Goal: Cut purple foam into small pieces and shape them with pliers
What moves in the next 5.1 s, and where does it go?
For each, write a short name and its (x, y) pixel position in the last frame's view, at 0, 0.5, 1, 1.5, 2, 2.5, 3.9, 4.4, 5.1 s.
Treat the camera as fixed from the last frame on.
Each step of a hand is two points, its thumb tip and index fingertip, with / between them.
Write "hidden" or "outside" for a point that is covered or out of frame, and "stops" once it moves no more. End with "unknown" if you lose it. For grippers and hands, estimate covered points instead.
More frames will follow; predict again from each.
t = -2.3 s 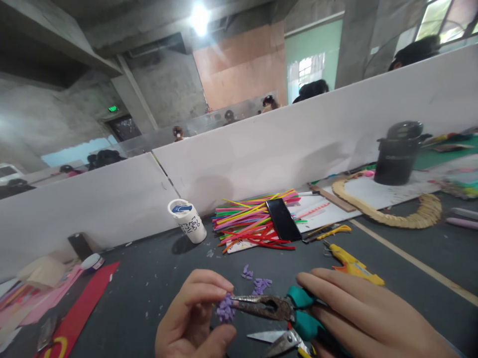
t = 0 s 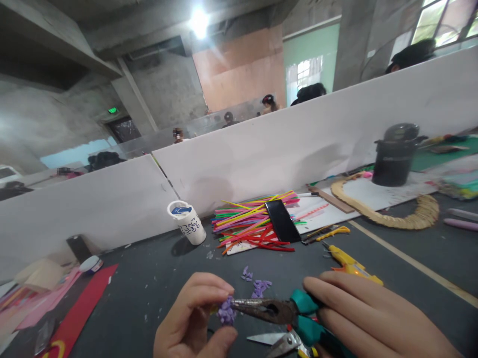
teal-handled needle-nose pliers: (288, 313) (287, 311) (289, 308) (287, 303) (282, 300) (284, 313) (285, 306) (289, 312) (290, 316)
purple foam flower cluster: (227, 310) (227, 311) (224, 309) (221, 307) (219, 305) (217, 307) (221, 304) (222, 314) (226, 327)
right hand: (330, 324)/(318, 326) (331, 322)/(320, 327) (331, 314)/(321, 323) (322, 309)/(310, 309) (324, 308)/(304, 311) (320, 323)/(307, 317) (326, 316)/(309, 316) stops

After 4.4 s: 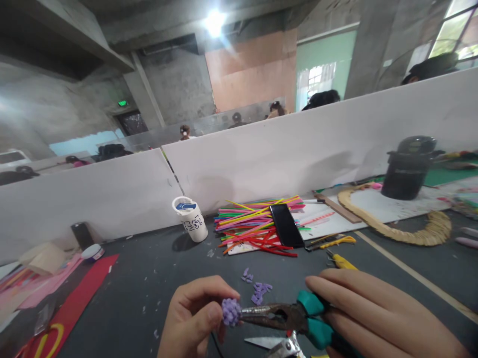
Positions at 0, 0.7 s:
purple foam flower cluster: (231, 312) (234, 325)
left hand: (222, 309)/(233, 299) (226, 317)/(242, 312)

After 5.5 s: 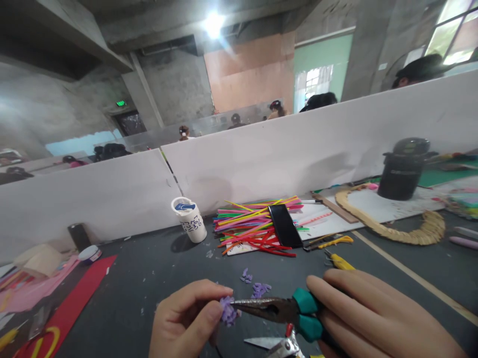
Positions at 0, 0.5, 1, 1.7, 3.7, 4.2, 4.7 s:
teal-handled needle-nose pliers: (290, 311) (291, 310) (294, 308) (292, 315) (264, 298) (266, 304) (265, 303)
purple foam flower cluster: hidden hidden (223, 300) (231, 316) (207, 295) stops
right hand: (328, 313)/(316, 319) (337, 315)/(318, 320) (336, 320)/(324, 322) (332, 324)/(321, 328) (300, 315)/(281, 309) (307, 308)/(284, 307) (308, 306)/(287, 312)

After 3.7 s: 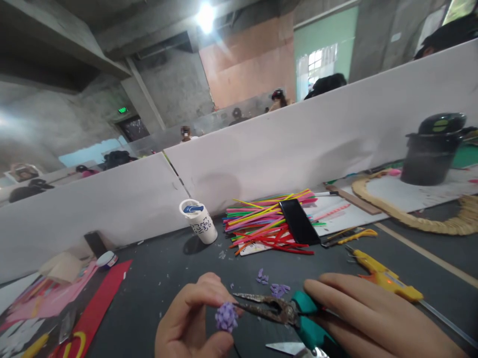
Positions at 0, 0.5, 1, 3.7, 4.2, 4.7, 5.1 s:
teal-handled needle-nose pliers: (290, 313) (292, 319) (291, 319) hidden (297, 325) (298, 328) (299, 331)
left hand: (233, 332)/(224, 306) (228, 340)/(227, 310) (230, 335)/(228, 303) (231, 331)/(227, 309) (229, 328)/(227, 303) (221, 329)/(232, 306) (223, 327)/(232, 310)
right hand: (337, 336)/(311, 325) (343, 326)/(313, 322) (345, 325)/(318, 329) unknown

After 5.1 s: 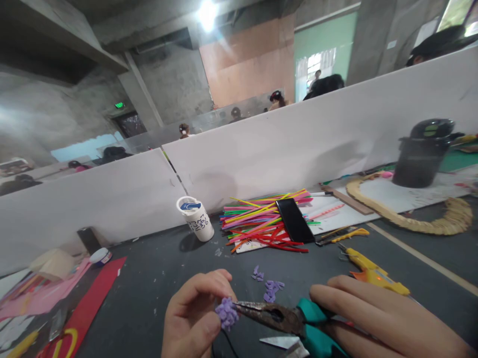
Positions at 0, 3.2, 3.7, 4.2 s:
left hand: (221, 318)/(229, 302) (227, 322)/(226, 302) (227, 333)/(225, 311) (236, 324)/(225, 308)

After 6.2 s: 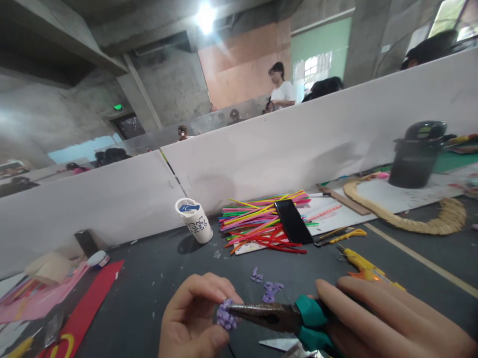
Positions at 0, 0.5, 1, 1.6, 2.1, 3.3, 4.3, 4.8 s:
teal-handled needle-nose pliers: hidden (294, 317) (292, 316) (294, 315) hidden (258, 266) (247, 295) (245, 287)
purple foam flower cluster: (227, 315) (218, 302) (224, 307) (225, 308) (228, 316) (260, 314) hidden hidden
left hand: (226, 332)/(223, 303) (223, 319)/(219, 290) (229, 325)/(222, 296) (227, 316)/(228, 299) (229, 326)/(234, 305) (251, 317)/(259, 309) (251, 321)/(238, 283) (249, 316)/(246, 298)

